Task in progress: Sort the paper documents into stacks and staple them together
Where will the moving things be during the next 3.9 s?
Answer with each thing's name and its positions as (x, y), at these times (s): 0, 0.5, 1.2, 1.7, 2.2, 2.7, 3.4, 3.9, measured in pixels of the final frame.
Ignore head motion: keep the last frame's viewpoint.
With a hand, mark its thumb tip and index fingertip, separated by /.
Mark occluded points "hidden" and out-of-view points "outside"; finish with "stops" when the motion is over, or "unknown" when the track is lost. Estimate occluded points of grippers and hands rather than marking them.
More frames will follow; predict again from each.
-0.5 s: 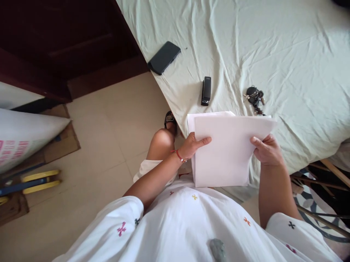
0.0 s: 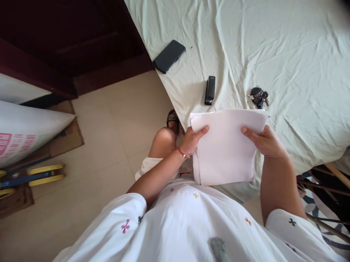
stack of white paper documents: (226, 147) (226, 149) (221, 149) (219, 146) (218, 147) (217, 148) stops
left hand: (209, 126)/(211, 125) (208, 125)/(212, 126) (186, 128)/(185, 130) (193, 134)/(188, 142) (197, 141)/(189, 152) (197, 141)/(190, 151) (196, 141)/(190, 150) (197, 145)/(188, 155)
right hand: (242, 132)/(240, 129) (246, 135)/(242, 138) (240, 132)/(242, 140) (236, 127)/(241, 135) (234, 128)/(242, 136) (237, 129)/(242, 120) (219, 115)/(216, 114) (218, 116)/(214, 116)

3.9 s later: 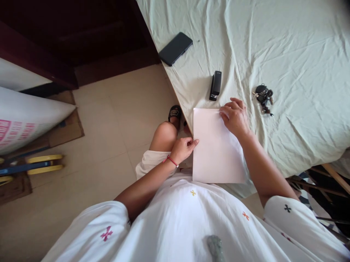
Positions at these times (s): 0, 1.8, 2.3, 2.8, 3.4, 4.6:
stack of white paper documents: (219, 146) (234, 159) (230, 141) (227, 149) (229, 148) (227, 144)
right hand: (222, 112)/(218, 112) (246, 129)/(239, 126) (243, 136)/(239, 139) (244, 139)/(242, 131) (233, 111)/(225, 98) (244, 134)/(239, 126)

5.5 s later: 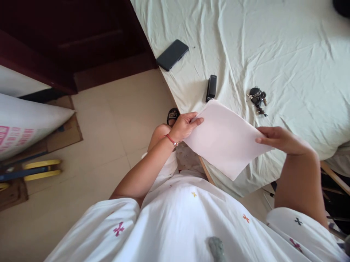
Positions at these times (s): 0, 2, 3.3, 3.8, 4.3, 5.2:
stack of white paper documents: (225, 138) (249, 123) (234, 147) stops
right hand: (255, 141)/(251, 134) (265, 141)/(273, 138) (269, 134)/(272, 131) (266, 132)/(265, 127) (269, 130)/(276, 128) (265, 128)/(268, 126)

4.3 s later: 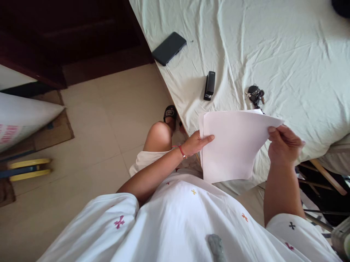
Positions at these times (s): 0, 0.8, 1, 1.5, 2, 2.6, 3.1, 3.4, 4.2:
stack of white paper documents: (233, 145) (231, 145) (230, 145) (229, 149) (226, 148) (224, 148) (220, 146) (223, 140) (226, 128)
left hand: (217, 137)/(219, 138) (215, 134)/(221, 138) (214, 133)/(221, 137) (215, 135)/(222, 136) (210, 129)/(217, 128) (200, 122)/(203, 119) unknown
right hand: (268, 129)/(274, 128) (264, 127)/(267, 125) (262, 125)/(265, 123) (219, 121)/(213, 119) (212, 115)/(210, 123) (207, 116)/(204, 122) (220, 112)/(217, 115) (225, 106)/(223, 109) (228, 95)/(228, 99)

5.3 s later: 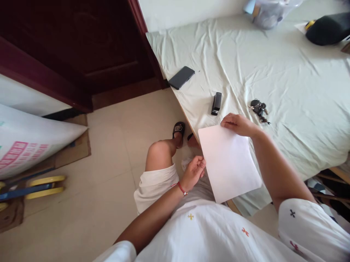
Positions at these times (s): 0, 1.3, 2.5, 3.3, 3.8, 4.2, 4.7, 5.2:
stack of white paper documents: (229, 161) (215, 164) (214, 150) (220, 147) (228, 147) (229, 151) (225, 151) (221, 152)
left hand: (206, 160)/(206, 162) (199, 168)/(203, 164) (203, 161)/(201, 147) (194, 144)/(195, 141) (199, 148)/(200, 143) (196, 148)/(187, 136) (195, 147)/(192, 141) (197, 149)/(190, 140)
right hand: (222, 124)/(223, 129) (236, 128)/(232, 134) (233, 140)/(224, 135) unknown

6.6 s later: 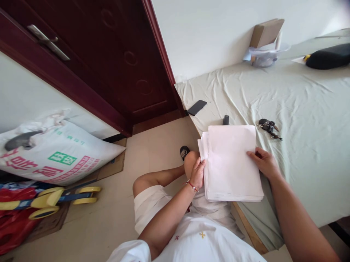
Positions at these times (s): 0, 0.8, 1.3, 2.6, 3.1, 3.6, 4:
stack of white paper documents: (232, 163) (234, 164) (243, 159) (237, 166) (235, 166) (241, 161) (241, 163)
right hand: (248, 152)/(254, 158) (251, 152)/(258, 158) (263, 148)/(266, 148) (248, 152)/(252, 154) (247, 153)/(249, 156) (263, 148)/(265, 149) (255, 151)/(258, 152)

